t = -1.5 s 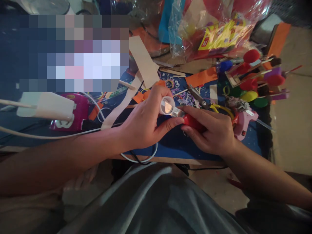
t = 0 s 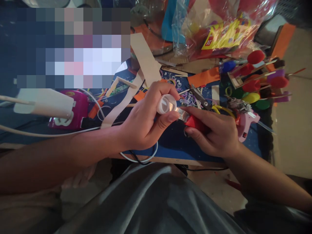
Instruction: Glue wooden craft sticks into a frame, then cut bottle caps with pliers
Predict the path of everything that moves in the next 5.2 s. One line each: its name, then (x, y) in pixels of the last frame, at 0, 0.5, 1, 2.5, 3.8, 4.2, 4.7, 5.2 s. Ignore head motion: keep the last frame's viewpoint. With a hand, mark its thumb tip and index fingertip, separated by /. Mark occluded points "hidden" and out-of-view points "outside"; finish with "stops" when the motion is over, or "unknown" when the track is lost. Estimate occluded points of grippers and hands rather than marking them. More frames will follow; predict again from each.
white bottle cap: (167, 105) (171, 113) (173, 116) (169, 112) (169, 114) (168, 104) stops
left hand: (177, 122)/(181, 101) (183, 132)/(196, 104) (181, 135)/(192, 112) (185, 129)/(175, 109) (183, 137)/(177, 114) (181, 122)/(173, 97) (183, 123)/(178, 107) (182, 121)/(175, 104)
right hand: (182, 130)/(176, 111) (183, 132)/(175, 111) (186, 131)/(179, 107) (183, 130)/(176, 105) stops

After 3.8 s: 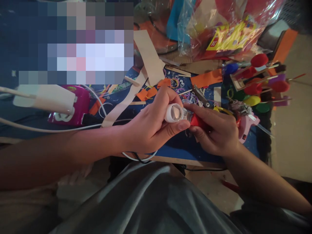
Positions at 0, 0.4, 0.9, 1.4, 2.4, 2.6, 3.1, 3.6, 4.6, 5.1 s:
white bottle cap: (175, 113) (173, 103) (174, 105) (173, 103) (171, 105) (171, 104) (173, 110) (169, 104) (173, 101) (171, 98)
left hand: (188, 136)/(182, 113) (187, 121)/(179, 95) (188, 123)/(183, 105) (187, 120)/(181, 103) (183, 126)/(176, 97) (183, 127)/(178, 97) (188, 127)/(182, 112) (183, 117)/(175, 102) (186, 116)/(180, 99) (182, 107)/(177, 97)

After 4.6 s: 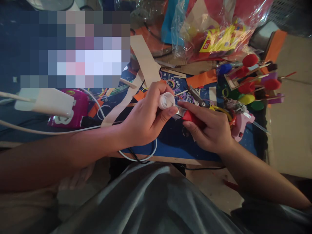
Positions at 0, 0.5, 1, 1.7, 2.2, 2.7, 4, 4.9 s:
left hand: (180, 115)/(174, 99) (175, 107)/(171, 97) (170, 105)/(169, 99) (178, 115)/(171, 97) (184, 117)/(172, 105) (183, 116)/(171, 97) (180, 124)/(172, 104) (178, 110)/(173, 96)

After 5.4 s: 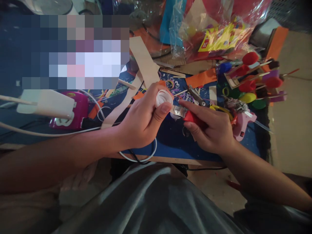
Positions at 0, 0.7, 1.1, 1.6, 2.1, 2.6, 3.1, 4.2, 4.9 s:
red utility knife: (192, 118) (191, 116) (191, 116) (192, 117) (192, 117) (197, 115) (199, 124) (215, 106) (222, 106)
white bottle cap: (164, 99) (166, 102) (163, 97) (165, 100) (166, 105) (156, 101) (165, 126) (173, 120) (176, 121)
white plastic cap ring: hidden hidden hidden hidden (175, 105) (169, 99) (175, 133) (191, 116) (195, 118)
left hand: (174, 110)/(171, 102) (178, 115)/(172, 96) (175, 108)/(170, 96) (178, 107)/(170, 104) (182, 115)/(175, 106) (186, 106)/(165, 103) (178, 130)/(168, 132) (184, 128)/(179, 121) (193, 138)/(181, 124)
right hand: (183, 125)/(176, 101) (182, 122)/(177, 102) (182, 123)/(177, 102) (183, 124)/(176, 102) (183, 124)/(177, 103) (183, 119)/(186, 114) (177, 134)/(181, 129) (196, 117)/(191, 120) (202, 118)/(196, 121)

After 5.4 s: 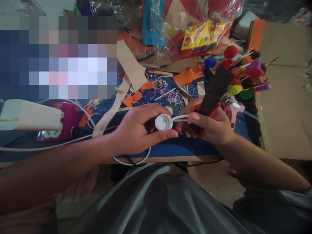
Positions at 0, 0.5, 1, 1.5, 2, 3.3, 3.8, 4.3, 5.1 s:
red utility knife: (211, 103) (213, 103) (212, 107) (227, 91) (202, 91) (194, 98) (202, 101) (189, 111) (177, 119)
white bottle cap: (164, 123) (164, 128) (160, 135) (150, 136) (146, 109) (160, 124) stops
white bottle cap: (169, 110) (169, 110) (169, 110) (169, 110) (169, 110) (170, 112) (170, 117) (147, 89) (150, 94)
white plastic cap ring: (181, 118) (180, 123) (178, 130) (193, 122) hidden hidden hidden hidden hidden
left hand: (181, 143)/(170, 125) (181, 139)/(169, 133) (174, 141)/(165, 139) (172, 143)/(157, 142) (166, 111)/(157, 113) (171, 134)/(158, 122) (176, 126)/(168, 113) (149, 86)/(156, 85) (155, 92)/(161, 87)
right hand: (188, 116)/(186, 122) (187, 120)/(187, 129) (183, 128)/(184, 139) (197, 115)/(202, 126) (179, 100)/(184, 99) (167, 122)/(172, 107) (172, 133)/(176, 110) (185, 116)/(174, 97) (171, 127)/(160, 111)

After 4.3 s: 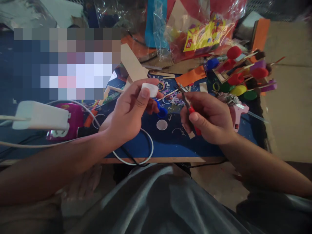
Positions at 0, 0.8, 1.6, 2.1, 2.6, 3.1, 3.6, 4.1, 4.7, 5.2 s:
red utility knife: (191, 112) (179, 119) (179, 118) (178, 117) (178, 117) (180, 117) (182, 117) stops
white bottle cap: (150, 90) (153, 95) (154, 96) (155, 95) (155, 96) (158, 96) (159, 97) (161, 98) (161, 101) (162, 105)
left hand: (152, 87)/(158, 86) (157, 94)/(163, 89) (160, 97)/(165, 88) (162, 99)/(164, 87) (161, 98)/(165, 87) (159, 104)/(170, 86) (161, 111)/(168, 84) (161, 108)/(174, 87) (162, 111)/(177, 89) (169, 123)/(167, 96)
right hand: (187, 116)/(175, 98) (173, 127)/(162, 112) (174, 126)/(160, 112) (173, 123)/(161, 110) (173, 124)/(162, 109) (173, 125)/(162, 108) (174, 127)/(165, 108) stops

